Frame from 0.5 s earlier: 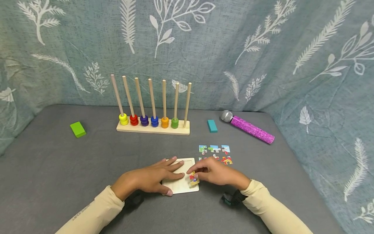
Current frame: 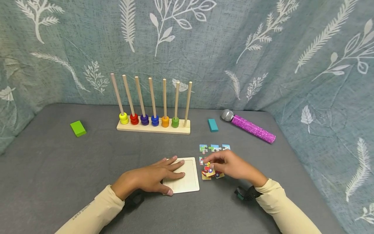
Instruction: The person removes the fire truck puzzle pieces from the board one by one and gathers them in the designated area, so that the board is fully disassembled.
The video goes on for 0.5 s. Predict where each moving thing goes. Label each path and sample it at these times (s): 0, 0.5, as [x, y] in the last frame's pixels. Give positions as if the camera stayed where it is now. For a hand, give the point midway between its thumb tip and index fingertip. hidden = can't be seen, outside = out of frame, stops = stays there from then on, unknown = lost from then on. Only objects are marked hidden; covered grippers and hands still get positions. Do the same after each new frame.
fire truck puzzle piece: [209, 170] [220, 168]
right hand: [199, 162] [210, 161]

